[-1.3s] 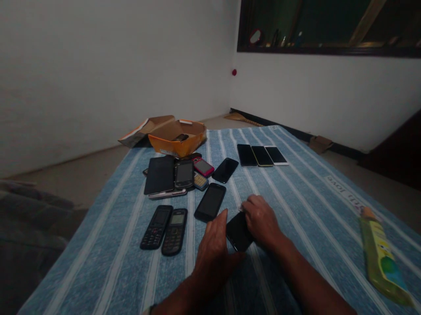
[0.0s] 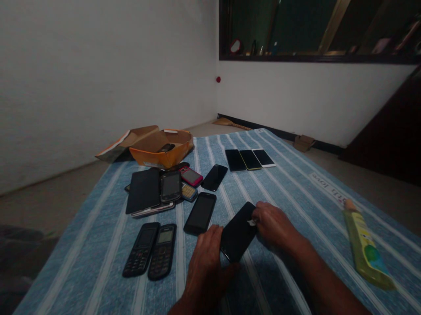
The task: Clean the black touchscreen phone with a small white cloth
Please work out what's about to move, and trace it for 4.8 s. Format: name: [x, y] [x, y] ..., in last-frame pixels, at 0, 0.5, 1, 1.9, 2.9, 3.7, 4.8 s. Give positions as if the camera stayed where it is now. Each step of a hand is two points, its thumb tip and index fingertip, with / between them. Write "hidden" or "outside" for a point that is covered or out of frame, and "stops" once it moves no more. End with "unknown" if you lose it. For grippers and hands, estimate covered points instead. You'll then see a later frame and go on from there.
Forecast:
black touchscreen phone: [239, 232] [239, 234] [235, 237] [247, 219] [252, 215] [242, 228] [240, 232]
small white cloth: [252, 222] [245, 206] [236, 215] hidden [224, 227] [252, 199] [243, 208]
left hand: [225, 261]/[224, 228] [228, 261]/[223, 230] [228, 260]/[222, 227] [222, 253]/[214, 221] [227, 255]/[223, 224] [225, 253]/[230, 231] [228, 252]/[232, 233]
right hand: [262, 220]/[255, 227] [253, 206]/[248, 210] [243, 216]/[238, 223] [213, 251]/[215, 247] [228, 225]/[226, 232] [258, 201]/[249, 200] [250, 208]/[241, 213]

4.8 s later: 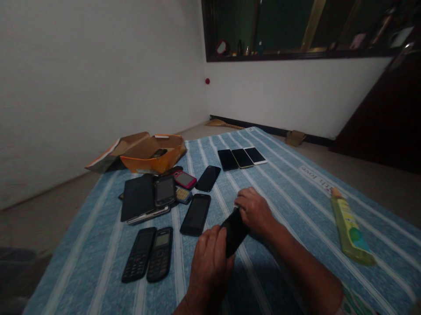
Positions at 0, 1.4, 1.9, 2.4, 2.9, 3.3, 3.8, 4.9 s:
black touchscreen phone: [235, 229] [236, 221] [230, 218] [233, 208] [230, 215] [234, 220] stops
small white cloth: [237, 206] [254, 197] [241, 200] [224, 225] [233, 212] [252, 196] stops
left hand: [224, 249]/[227, 230] [228, 243]/[217, 226] [225, 235]/[216, 225] [224, 231]/[216, 224] [224, 233]/[216, 224] [231, 245]/[218, 226] [227, 247]/[221, 225] [228, 243]/[222, 222]
right hand: [243, 206]/[235, 210] [256, 198]/[249, 199] [250, 205]/[239, 204] [235, 231]/[220, 230] [243, 219]/[229, 214] [258, 198]/[249, 195] [256, 200]/[246, 197] [257, 199]/[247, 199]

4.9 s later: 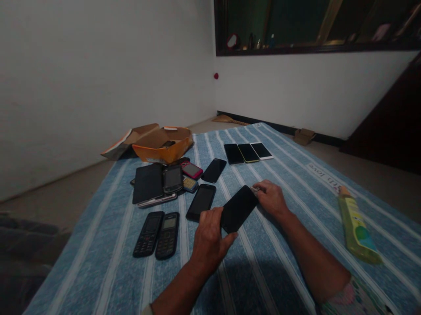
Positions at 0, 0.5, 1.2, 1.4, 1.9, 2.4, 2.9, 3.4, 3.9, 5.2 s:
black touchscreen phone: [239, 208] [242, 201] [242, 203] [241, 202] [234, 214] [244, 199] [233, 214] [236, 210] [241, 204] [242, 206]
small white cloth: [255, 190] [225, 223] [224, 236] [230, 217] [237, 198] [225, 208] [231, 204] [247, 196] [226, 230] hidden
left hand: [230, 231]/[225, 211] [227, 229]/[221, 205] [229, 233]/[225, 211] [229, 233]/[227, 216] [230, 232]/[225, 212] [228, 231]/[226, 213] [228, 232]/[225, 211] [228, 232]/[224, 212] [227, 232]/[224, 211] [223, 235]/[217, 207]
right hand: [260, 192]/[251, 191] [235, 225]/[227, 227] [230, 234]/[228, 240] [239, 218]/[233, 221] [245, 200]/[238, 202] [227, 209]/[222, 210] [240, 204]/[232, 207] [254, 199]/[248, 200] [233, 231]/[228, 231] [216, 227]/[210, 225]

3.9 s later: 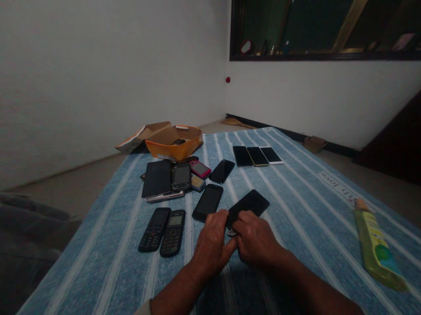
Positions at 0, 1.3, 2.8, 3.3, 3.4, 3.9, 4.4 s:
small white cloth: [232, 233] hidden [234, 244] [233, 243] [233, 243] [239, 234] [258, 212]
left hand: [233, 234]/[231, 213] [228, 237]/[224, 207] [235, 244]/[232, 213] [234, 241]/[233, 216] [234, 241]/[232, 214] [235, 237]/[232, 216] [235, 238]/[231, 213]
right hand: [240, 234]/[234, 234] [222, 228]/[215, 226] [239, 245]/[237, 248] [239, 243]/[237, 250] [240, 242]/[238, 248] [246, 233]/[244, 238] [265, 211]/[263, 217]

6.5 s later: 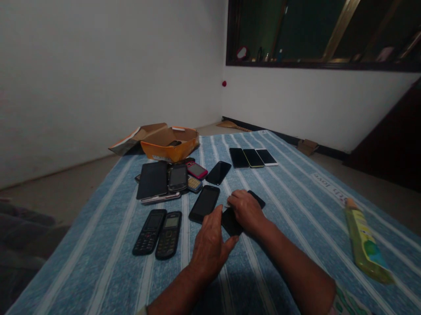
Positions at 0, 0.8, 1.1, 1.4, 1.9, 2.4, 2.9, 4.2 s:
black touchscreen phone: [237, 218] [251, 203] [251, 204] [251, 203] [239, 220] [240, 220] [247, 211] [247, 210]
small white cloth: [223, 217] [222, 213] [221, 213] [221, 211] [226, 202] [227, 199] [254, 184] [258, 189]
left hand: [230, 235]/[224, 206] [230, 234]/[220, 202] [230, 234]/[218, 201] [230, 233]/[219, 200] [235, 234]/[225, 205] [233, 229]/[231, 203] [235, 230]/[238, 206] [233, 231]/[237, 208]
right hand: [233, 203]/[230, 208] [226, 211]/[223, 215] [223, 212]/[216, 209] [224, 210]/[215, 203] [232, 204]/[223, 198] [230, 202]/[222, 197] [256, 185]/[249, 182] [259, 190]/[253, 189]

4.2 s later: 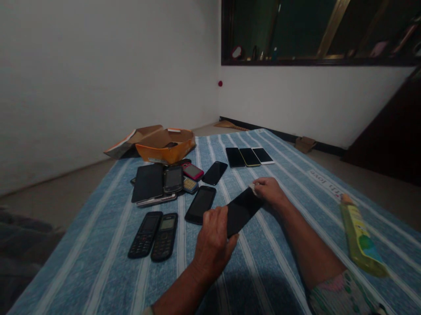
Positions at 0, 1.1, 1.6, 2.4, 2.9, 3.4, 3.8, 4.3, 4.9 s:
black touchscreen phone: [242, 210] [234, 217] [233, 217] [246, 205] stops
small white cloth: [254, 188] [232, 198] [232, 199] hidden hidden hidden hidden hidden hidden
left hand: [230, 231]/[232, 208] [231, 230]/[225, 206] [233, 231]/[224, 206] [222, 236]/[215, 204] [221, 235]/[214, 204] [220, 235]/[213, 203] [221, 236]/[212, 203] [221, 235]/[212, 202] [224, 235]/[213, 203]
right hand: [255, 189]/[249, 189] [236, 199]/[231, 203] [236, 199]/[232, 203] [219, 221]/[213, 222] [215, 224]/[209, 225] [212, 223]/[208, 223] [213, 219]/[208, 222] [216, 219]/[209, 222] [220, 223]/[215, 229]

